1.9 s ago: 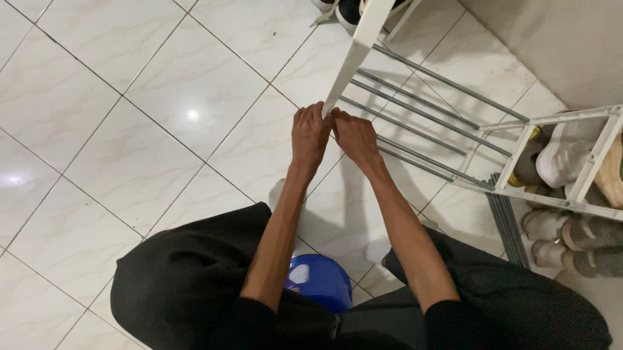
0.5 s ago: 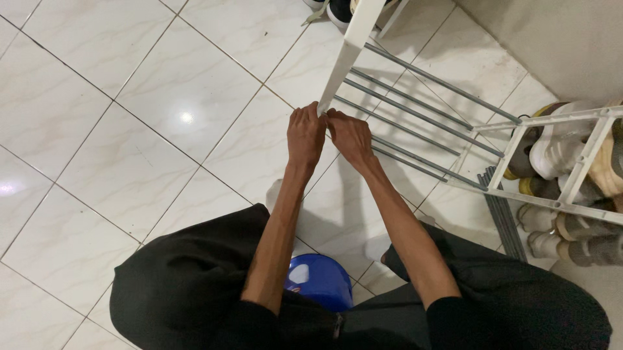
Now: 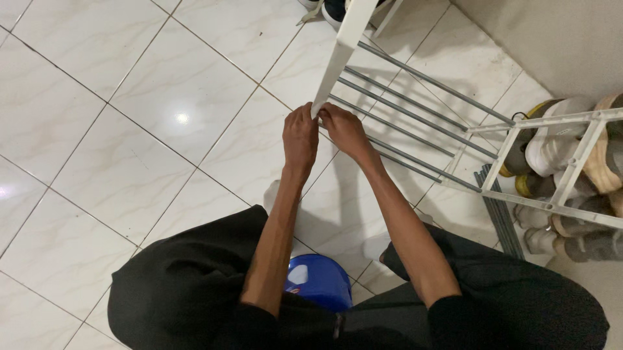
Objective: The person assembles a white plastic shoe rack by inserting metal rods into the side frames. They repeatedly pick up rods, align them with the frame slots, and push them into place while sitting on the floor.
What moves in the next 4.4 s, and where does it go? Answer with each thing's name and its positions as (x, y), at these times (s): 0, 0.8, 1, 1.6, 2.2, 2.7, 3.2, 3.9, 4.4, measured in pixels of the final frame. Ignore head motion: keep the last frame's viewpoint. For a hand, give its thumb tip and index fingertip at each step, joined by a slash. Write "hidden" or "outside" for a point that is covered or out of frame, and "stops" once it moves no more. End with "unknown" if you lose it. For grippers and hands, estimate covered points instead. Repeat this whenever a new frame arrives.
white plastic shoe rack with metal rods: (414, 117) (408, 117) (408, 117) (411, 118) (408, 119) (408, 121) (408, 122) (404, 102) (410, 100)
gray metal rod: (399, 154) (395, 155) (395, 154) (395, 154) (393, 154) (394, 156) (393, 157) (393, 140) (397, 138)
left hand: (315, 119)/(311, 104) (310, 118)/(306, 107) (307, 117)/(304, 104) (313, 111)/(306, 102) (311, 110)/(306, 102) (312, 113)/(307, 101) (322, 120)/(311, 116) (360, 131)/(360, 126) (447, 161)/(452, 152)
right hand: (324, 112)/(322, 115) (316, 115)/(314, 116) (319, 114)/(317, 114) (319, 113)/(319, 116) (317, 115)/(318, 117) (316, 114)/(318, 115) (338, 129)/(345, 129) (415, 154)/(432, 151) (476, 166)/(483, 173)

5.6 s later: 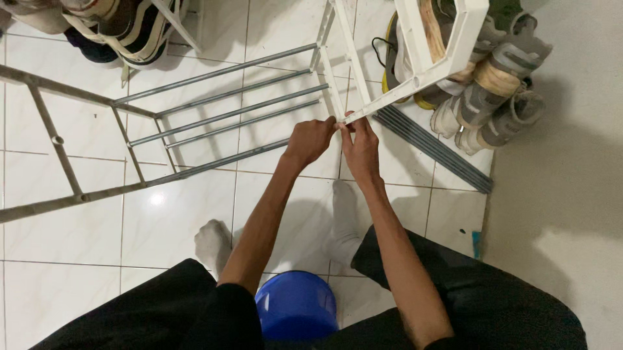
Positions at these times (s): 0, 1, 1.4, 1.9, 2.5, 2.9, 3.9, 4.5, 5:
left hand: (337, 126)/(330, 128) (329, 132)/(336, 121) (334, 129)/(333, 126) (333, 129)/(335, 123) (337, 126)/(332, 124) (331, 127)/(332, 124) (335, 122)/(335, 120) (337, 120)/(334, 118) (330, 123)/(334, 114)

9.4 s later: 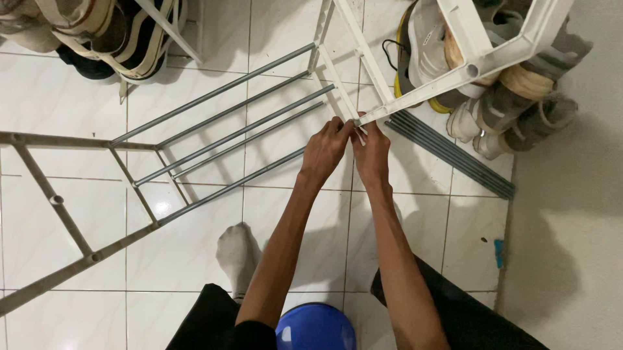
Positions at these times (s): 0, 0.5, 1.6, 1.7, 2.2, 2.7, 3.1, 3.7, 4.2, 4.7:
white plastic shoe rack with metal rods: (237, 133) (238, 136) (233, 138) (233, 138) (231, 136) (230, 135) (233, 129) (227, 125) (229, 120) (251, 115)
gray metal rod: (260, 172) (260, 174) (257, 175) (257, 175) (256, 173) (255, 173) (261, 170) (255, 163) (256, 161) (269, 158)
left hand: (342, 136)/(349, 123) (350, 129)/(350, 126) (351, 131)/(345, 124) (351, 131)/(345, 122) (353, 128)/(341, 122) (356, 127)/(343, 118) (360, 129)/(343, 128) (302, 145)/(299, 137) (268, 158)/(262, 156) (270, 162)/(266, 151)
right hand: (352, 132)/(358, 113) (353, 128)/(358, 111) (350, 131)/(354, 113) (351, 132)/(355, 113) (350, 129)/(354, 113) (353, 130)/(354, 113) (358, 129)/(356, 116) (332, 139)/(338, 129) (292, 151)/(289, 140) (280, 160)/(279, 150)

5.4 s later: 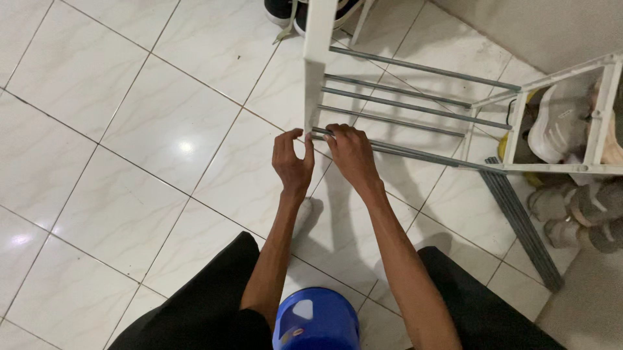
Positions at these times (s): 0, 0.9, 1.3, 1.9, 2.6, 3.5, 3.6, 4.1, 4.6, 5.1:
white plastic shoe rack with metal rods: (414, 107) (423, 110) (422, 110) (423, 111) (427, 108) (425, 118) (422, 117) (416, 120) stops
gray metal rod: (409, 152) (402, 151) (406, 153) (403, 152) (405, 155) (406, 157) (402, 157) (405, 163) stops
left hand: (310, 135)/(302, 130) (309, 130)/(304, 119) stops
right hand: (326, 137)/(330, 130) (312, 130)/(315, 133) (315, 126)/(317, 136) (316, 128)/(319, 133) (319, 131)/(323, 131) (317, 131)/(326, 144) (314, 131)/(319, 137) (316, 130)/(316, 140) (316, 135)/(321, 135) (319, 133)/(319, 141)

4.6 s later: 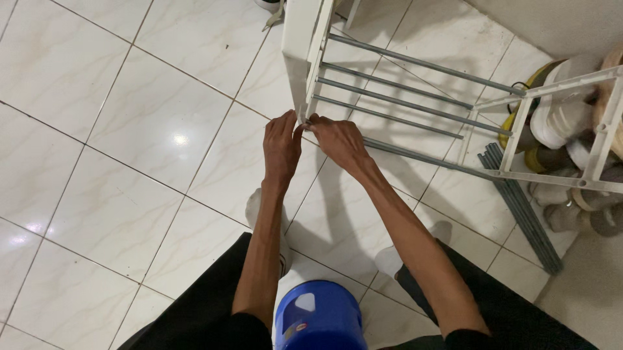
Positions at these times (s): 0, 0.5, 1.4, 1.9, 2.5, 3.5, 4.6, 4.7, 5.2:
white plastic shoe rack with metal rods: (412, 107) (413, 109) (414, 107) (412, 108) (403, 96) stops
gray metal rod: (401, 152) (400, 153) (403, 152) (409, 154) (432, 156) (531, 215) (570, 227) (568, 226) (545, 217)
left hand: (302, 126)/(296, 112) (302, 127)/(299, 111) (307, 126)/(301, 116) (305, 127)/(300, 116) (316, 136)/(303, 123) (449, 171)/(455, 171) (513, 184)/(525, 178) (514, 182)/(525, 174) (495, 182)/(511, 169)
right hand: (310, 127)/(316, 126) (313, 125)/(314, 132) (311, 127)/(316, 126) (312, 128)/(323, 126) (334, 129)/(349, 125) (499, 206)/(502, 203) (554, 219)/(553, 218) (553, 216)/(552, 215) (534, 210)/(534, 212)

